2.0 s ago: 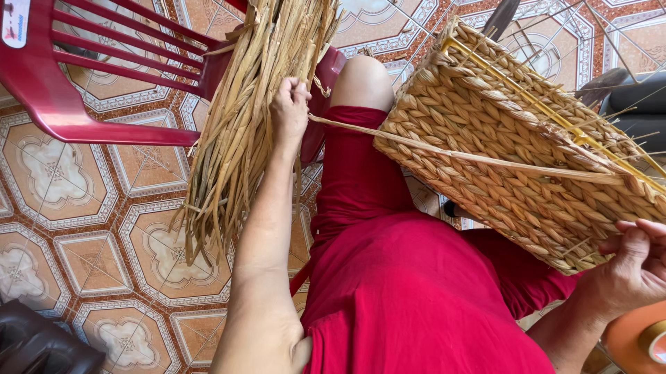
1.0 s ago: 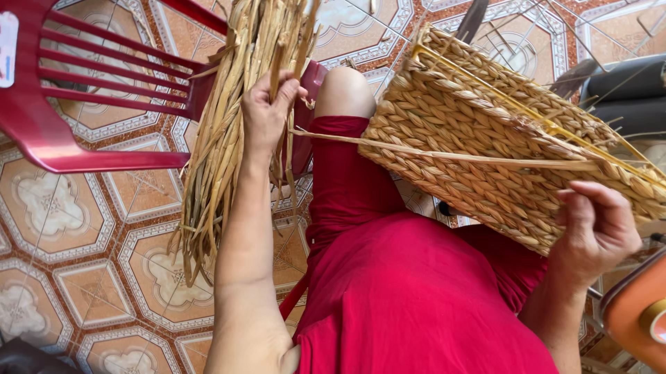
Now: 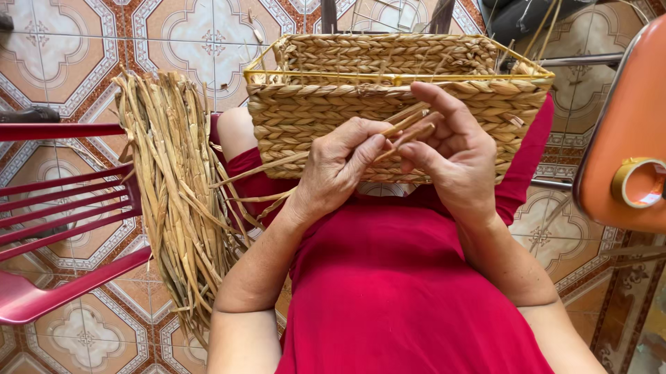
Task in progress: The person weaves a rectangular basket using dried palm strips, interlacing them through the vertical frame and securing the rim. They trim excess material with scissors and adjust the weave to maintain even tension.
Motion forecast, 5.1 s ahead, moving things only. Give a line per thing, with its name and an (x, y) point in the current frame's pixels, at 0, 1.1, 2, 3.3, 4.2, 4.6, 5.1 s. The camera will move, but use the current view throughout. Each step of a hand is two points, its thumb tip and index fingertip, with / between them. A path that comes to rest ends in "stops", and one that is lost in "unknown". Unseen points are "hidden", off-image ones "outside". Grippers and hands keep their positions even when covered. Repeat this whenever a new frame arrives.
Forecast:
dried palm strips: (312, 161) (326, 130) (303, 146) (308, 143) (308, 155) (276, 89) (318, 90)
left hand: (379, 138)/(389, 127) (372, 120)/(379, 104) (431, 92)/(421, 87) (435, 75)/(437, 59) (388, 97)/(394, 87) (404, 78)/(388, 59) (412, 73)/(399, 80)
right hand: (404, 146)/(421, 86) (463, 88)/(473, 67) (443, 119)/(451, 115) (435, 73)/(441, 67) (433, 69)/(439, 59) (412, 77)/(414, 69) (426, 75)/(433, 66)

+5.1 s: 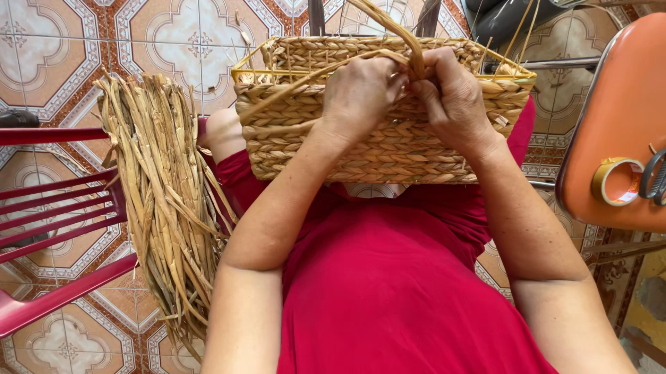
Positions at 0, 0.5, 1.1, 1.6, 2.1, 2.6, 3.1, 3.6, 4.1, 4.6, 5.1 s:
woven rectangular basket: (381, 109) (380, 109) (379, 110) (381, 109) (380, 109) (382, 109) (383, 111) (375, 108) (371, 113) stops
dried palm strips: (307, 93) (304, 133) (286, 142) (291, 142) (250, 141) (380, 128) (352, 150) (376, 113) (367, 114) (367, 116) (371, 111)
left hand: (400, 76)/(387, 83) (392, 111)/(401, 89) (349, 109)/(344, 106) (370, 119)/(369, 103) (376, 83)/(359, 77) (396, 120)/(386, 109) (388, 76)/(379, 61) (387, 94)/(384, 81) (387, 102)/(380, 81) (388, 101)/(385, 84) (387, 102)/(386, 88)
right hand: (413, 79)/(420, 70) (401, 80)/(395, 75) (399, 87)/(407, 85) (415, 95)/(415, 87) (388, 85)/(392, 72) (394, 82)/(400, 77) (394, 91)/(405, 82) (392, 15)/(386, 19) (383, 91)/(384, 98) (395, 85)/(380, 88) (394, 86)/(376, 88)

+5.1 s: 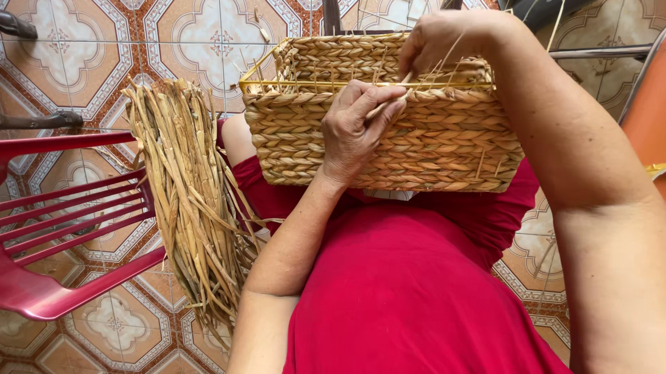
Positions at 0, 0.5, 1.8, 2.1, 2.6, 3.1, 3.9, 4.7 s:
woven rectangular basket: (383, 112) (384, 113) (393, 112) (396, 111) (396, 109) (416, 121) (415, 116) (423, 113)
dried palm strips: (383, 114) (352, 161) (352, 161) (352, 161) (352, 161) (352, 161) (325, 129) (329, 80)
left hand: (403, 101)/(401, 87) (368, 109)/(373, 93) (321, 149)/(299, 92) (300, 111)/(310, 108) (283, 117)/(279, 114) (293, 179)/(281, 166) (388, 91)/(387, 90) (407, 79)/(407, 76)
right hand: (415, 80)/(396, 82) (410, 67)/(396, 66) (575, 2)/outside (415, 90)/(496, 17) (574, 91)/(573, 70) (573, 114)/(554, 99) (428, 113)/(421, 93) (426, 79)/(424, 74)

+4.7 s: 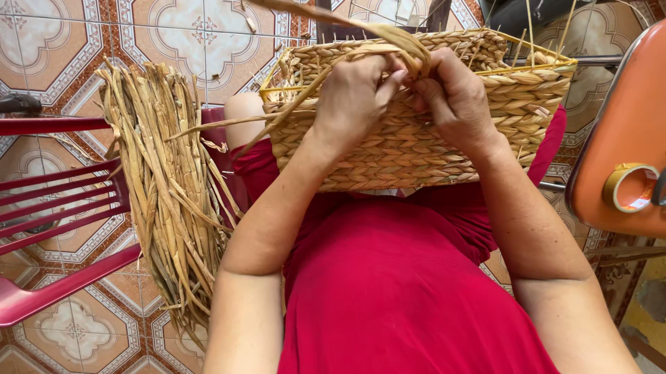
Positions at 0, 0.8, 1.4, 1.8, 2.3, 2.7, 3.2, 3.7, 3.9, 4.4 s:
dried palm strips: (323, 73) (289, 116) (308, 119) (283, 123) (280, 136) (277, 145) (271, 147) (270, 49) (272, 56) (311, 111)
left hand: (397, 77)/(397, 74) (369, 111)/(366, 84) (287, 104)/(270, 93) (359, 105)/(360, 96) (387, 77)/(386, 66) (358, 98)/(358, 92) (354, 108)/(350, 94) (374, 92)/(366, 80) (377, 77)/(374, 70) (313, 100)/(306, 101)
right hand: (417, 77)/(416, 72) (401, 81)/(386, 74) (397, 79)/(405, 64) (401, 96)/(402, 79) (399, 75)/(401, 63) (387, 83)/(384, 79) (398, 75)/(397, 62) (384, 72)/(385, 64) (392, 69)/(394, 64) (378, 77)/(377, 74)

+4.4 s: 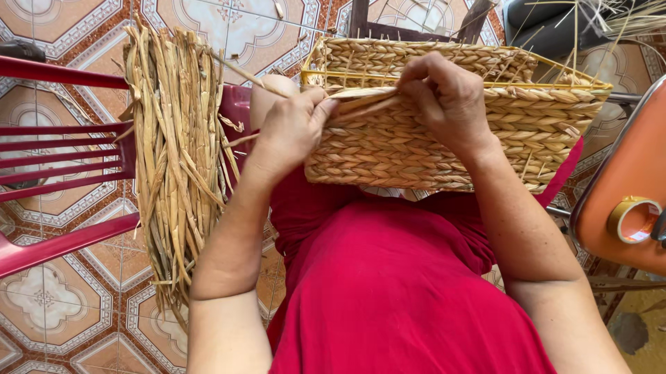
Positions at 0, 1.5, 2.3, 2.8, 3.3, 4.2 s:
woven rectangular basket: (447, 116) (458, 110) (461, 110) (464, 107) (441, 108) (441, 108)
dried palm strips: (333, 104) (289, 131) (295, 131) (345, 110) stops
single dried palm strip: hidden hidden hidden hidden (192, 151) (281, 132)
left hand: (336, 93)/(328, 94) (383, 93)/(375, 70) (385, 91)/(376, 67) (294, 88)/(288, 82) (198, 134)/(188, 137) (229, 160)/(230, 145)
right hand: (406, 80)/(406, 77) (404, 68)/(403, 64) (408, 73)/(399, 71) (422, 62)/(429, 58) (504, 92)/(505, 91) (452, 128)/(455, 85)

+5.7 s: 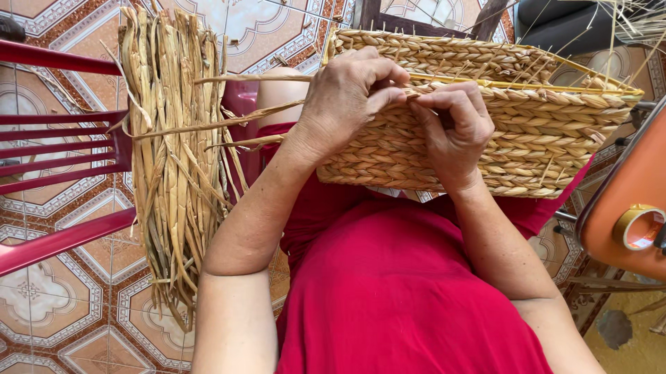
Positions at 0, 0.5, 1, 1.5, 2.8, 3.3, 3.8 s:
dried palm strips: (276, 138) (273, 146) (364, 87) (342, 23) (271, 106) (260, 112) (276, 137)
single dried palm strip: (260, 114) (255, 103) (258, 110) (240, 143) (228, 135) (192, 105) (309, 93)
left hand: (405, 93)/(399, 77) (404, 92)/(395, 76) (369, 80)/(373, 71) (391, 66)/(377, 61) (353, 86)/(352, 71) (378, 85)/(360, 69) (384, 63)/(385, 46)
right hand: (414, 101)/(425, 100) (411, 75)/(417, 69) (417, 65)/(420, 58) (403, 63)/(411, 60) (388, 75)/(386, 58) (388, 61)/(392, 52) (393, 64)/(397, 55)

